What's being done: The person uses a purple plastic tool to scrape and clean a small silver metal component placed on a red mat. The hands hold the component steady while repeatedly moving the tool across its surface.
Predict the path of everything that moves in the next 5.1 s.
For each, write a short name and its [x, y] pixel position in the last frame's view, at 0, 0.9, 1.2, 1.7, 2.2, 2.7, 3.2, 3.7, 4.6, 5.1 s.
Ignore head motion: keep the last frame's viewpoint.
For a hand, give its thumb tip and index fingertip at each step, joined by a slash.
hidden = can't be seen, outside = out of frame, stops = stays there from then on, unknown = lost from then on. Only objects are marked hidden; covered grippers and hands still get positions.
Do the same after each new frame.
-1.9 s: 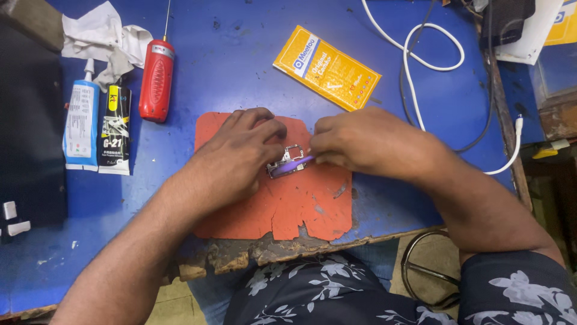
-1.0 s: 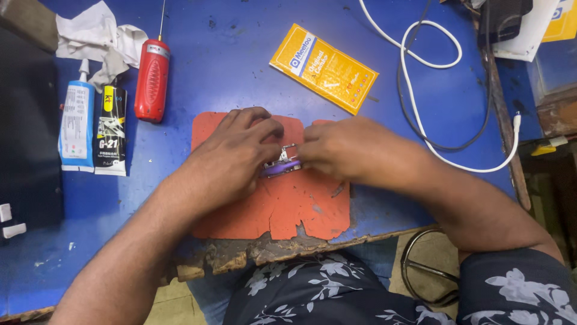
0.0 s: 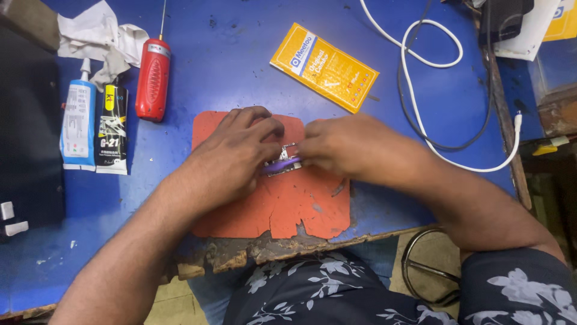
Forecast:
purple plastic toothbrush: [298, 160] [297, 163] [296, 163] [305, 157] [305, 159] [295, 165] [310, 153] [297, 162] [294, 164] [308, 153]

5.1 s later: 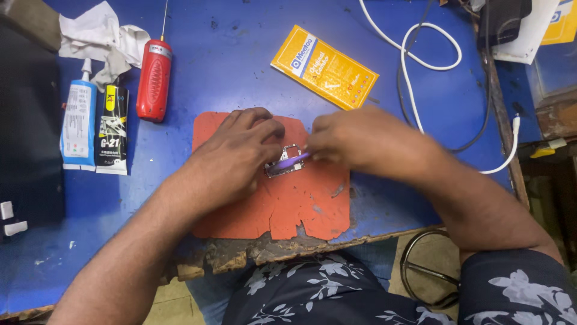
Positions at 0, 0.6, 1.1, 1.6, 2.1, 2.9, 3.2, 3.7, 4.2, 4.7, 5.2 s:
purple plastic toothbrush: [307, 155] [309, 155] [295, 163] [309, 142] [335, 96] [308, 137] [311, 132] [312, 142] [325, 131] [308, 143] [316, 140]
left hand: [257, 166]/[282, 149] [256, 168]/[280, 149] [258, 166]/[275, 153] [250, 166]/[271, 152] [260, 165]/[276, 154] [259, 167]/[273, 156] [258, 171]/[276, 155] [263, 170]/[271, 159] [258, 167]/[276, 153] stops
right hand: [321, 164]/[306, 156] [322, 164]/[318, 159] [323, 168]/[311, 159] [328, 140]/[315, 134] [347, 90]/[340, 89] [318, 137]/[316, 133] [314, 134]/[310, 130] [314, 139]/[316, 133] [337, 133]/[331, 127] [318, 140]/[325, 122] [314, 140]/[328, 120]

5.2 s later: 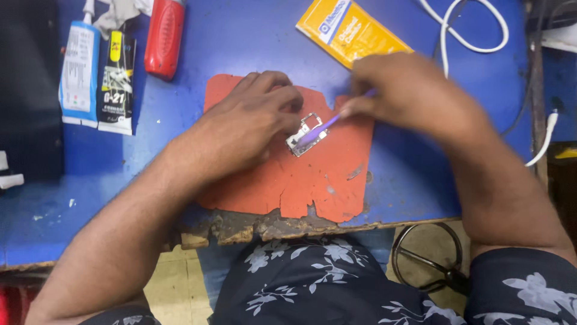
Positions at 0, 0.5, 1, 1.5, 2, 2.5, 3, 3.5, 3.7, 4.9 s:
purple plastic toothbrush: [338, 117] [324, 128] [342, 114] [316, 137] [340, 116] [324, 133] [332, 122] [331, 126] [321, 134] [338, 118]
right hand: [336, 117]/[353, 96] [330, 119]/[352, 97] [336, 117]/[361, 95] [330, 128]/[350, 101] [335, 124]/[350, 104] [332, 130]/[353, 106] [334, 119]/[353, 101] [336, 121]/[358, 104] [336, 122]/[358, 103] [338, 117]/[358, 100]

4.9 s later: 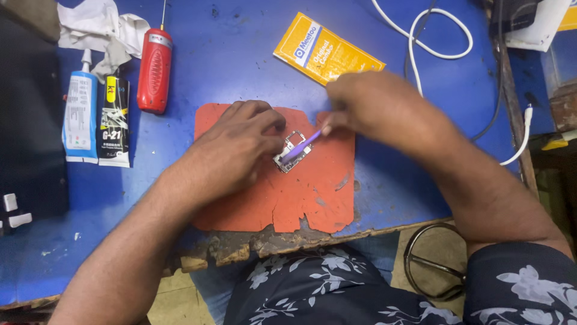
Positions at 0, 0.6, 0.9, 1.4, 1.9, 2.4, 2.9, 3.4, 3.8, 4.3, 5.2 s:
purple plastic toothbrush: [319, 134] [323, 132] [323, 134] [308, 149] [323, 135] [303, 153] [318, 141] [303, 151] [307, 149] [317, 134] [321, 133]
right hand: [319, 133]/[336, 116] [318, 133]/[341, 117] [320, 136]/[339, 119] [318, 142]/[334, 120] [322, 139]/[340, 119] [312, 145]/[330, 124] [318, 141]/[335, 123] [313, 142]/[331, 124] [313, 144]/[330, 122] [318, 134]/[336, 118] [318, 134]/[337, 120]

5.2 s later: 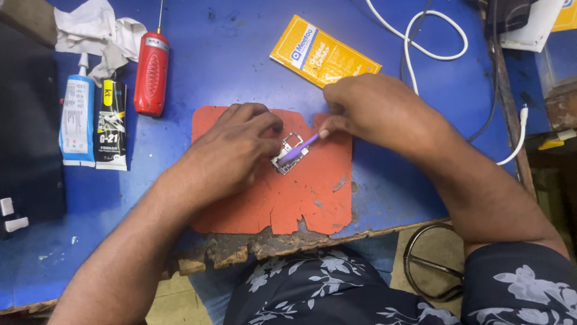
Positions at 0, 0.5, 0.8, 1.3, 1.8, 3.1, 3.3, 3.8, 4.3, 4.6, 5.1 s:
purple plastic toothbrush: [317, 136] [301, 155] [302, 155] [318, 137] [301, 155] [301, 156] [303, 150] [308, 148] [296, 159] [299, 157] [316, 139]
right hand: [314, 137]/[333, 123] [308, 148]/[327, 127] [312, 148]/[330, 124] [313, 142]/[330, 125] [310, 149]/[329, 125] [308, 155]/[326, 132] [306, 151]/[328, 128] [310, 150]/[329, 130] [306, 152]/[324, 131] [310, 152]/[328, 131] [315, 144]/[334, 127]

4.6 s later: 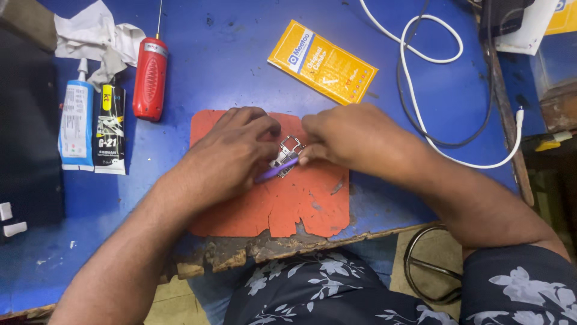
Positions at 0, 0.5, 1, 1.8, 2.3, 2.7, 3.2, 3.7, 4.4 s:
purple plastic toothbrush: [297, 160] [314, 142] [300, 159] [317, 140] [302, 157] [313, 150] [306, 154] [320, 145] [315, 135]
right hand: [308, 155]/[325, 134] [312, 147]/[332, 130] [307, 158]/[325, 135] [314, 145]/[333, 127] [310, 156]/[326, 134] [315, 151]/[331, 130] [316, 151]/[334, 131] [318, 147]/[335, 128] [315, 136]/[334, 122]

